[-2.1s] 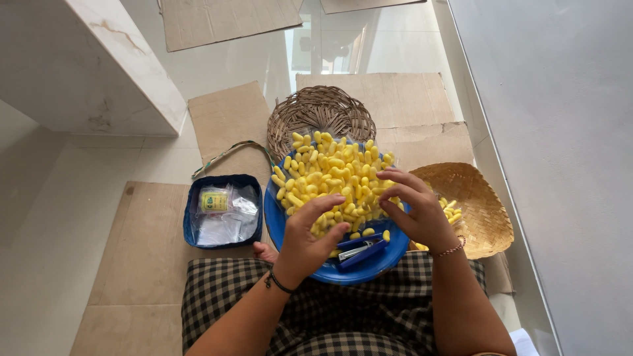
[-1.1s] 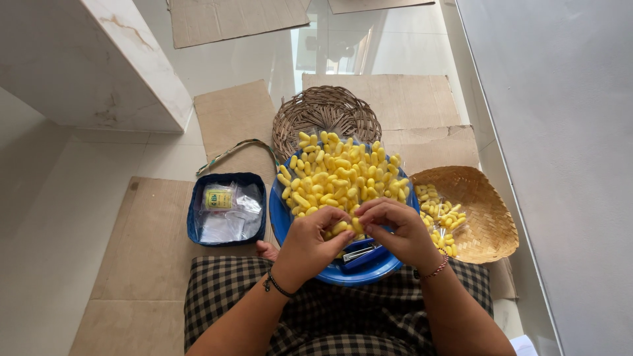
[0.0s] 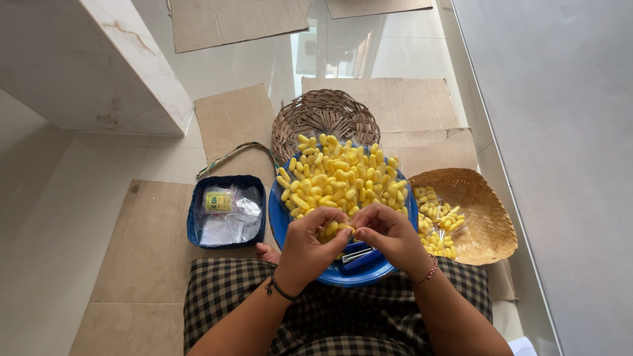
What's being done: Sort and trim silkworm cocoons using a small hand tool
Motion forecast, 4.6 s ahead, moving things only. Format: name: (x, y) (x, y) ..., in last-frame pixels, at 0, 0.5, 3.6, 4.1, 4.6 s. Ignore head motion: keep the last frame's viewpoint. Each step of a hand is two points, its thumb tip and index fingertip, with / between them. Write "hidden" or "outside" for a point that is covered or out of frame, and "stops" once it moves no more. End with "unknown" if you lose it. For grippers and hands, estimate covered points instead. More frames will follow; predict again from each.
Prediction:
small clear packet of yellow cocoons: (338, 229) (343, 228) (353, 241) stops
left hand: (350, 229)/(347, 215) (345, 217)/(347, 213) unknown
right hand: (351, 231)/(352, 228) (360, 229)/(366, 232) (370, 238)/(373, 237) stops

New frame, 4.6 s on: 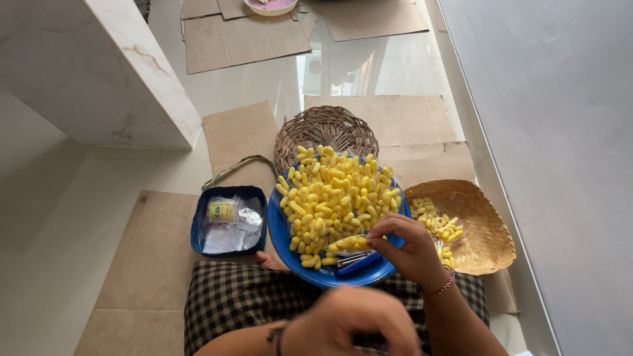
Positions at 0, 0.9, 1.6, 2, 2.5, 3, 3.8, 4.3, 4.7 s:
blue stapler: (358, 262) hidden (359, 263) (361, 254) (368, 235) (360, 237) stops
small clear packet of yellow cocoons: (349, 243) (348, 241) (314, 219) (314, 222) (321, 230) (324, 233) (328, 230) stops
left hand: (393, 350)/(391, 335) (373, 247)/(366, 247) (334, 222)/(330, 213) (329, 224)/(327, 215) (331, 229)/(330, 225) (337, 232)/(333, 230) (338, 236)/(338, 221) (345, 242)/(347, 221) (348, 241)/(350, 222)
right hand: (367, 241)/(370, 241) (364, 241)/(368, 238) (352, 272)/(351, 247) (358, 261)/(356, 241) (356, 252)/(362, 214) (349, 251)/(357, 225) (351, 248)/(361, 227) stops

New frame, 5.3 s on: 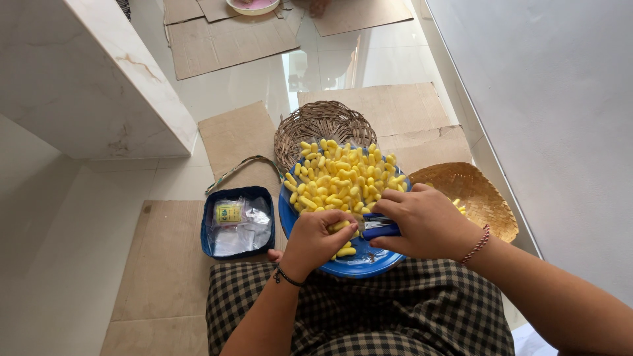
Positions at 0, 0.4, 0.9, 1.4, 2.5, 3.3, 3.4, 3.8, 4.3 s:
blue stapler: (381, 227) (377, 230) (376, 231) (377, 233) (370, 256) (372, 230) stops
small clear packet of yellow cocoons: (340, 226) (343, 228) (346, 230) (347, 231) (331, 197) (358, 197) (368, 192) (352, 204) (353, 203)
left hand: (358, 225)/(359, 220) (359, 227)/(360, 223) (364, 242)/(364, 213) (365, 241)/(363, 220) (332, 206)/(330, 187) (362, 210)/(348, 182) (370, 218)/(355, 182) (358, 210)/(354, 193) (368, 211)/(358, 182)
right hand: (371, 246)/(377, 215) (368, 246)/(371, 217) (368, 245)/(374, 219) (366, 246)/(373, 224) (363, 271)/(353, 245) (366, 209)/(369, 197) (369, 205)/(378, 195) (363, 219)/(368, 200) (358, 229)/(365, 208)

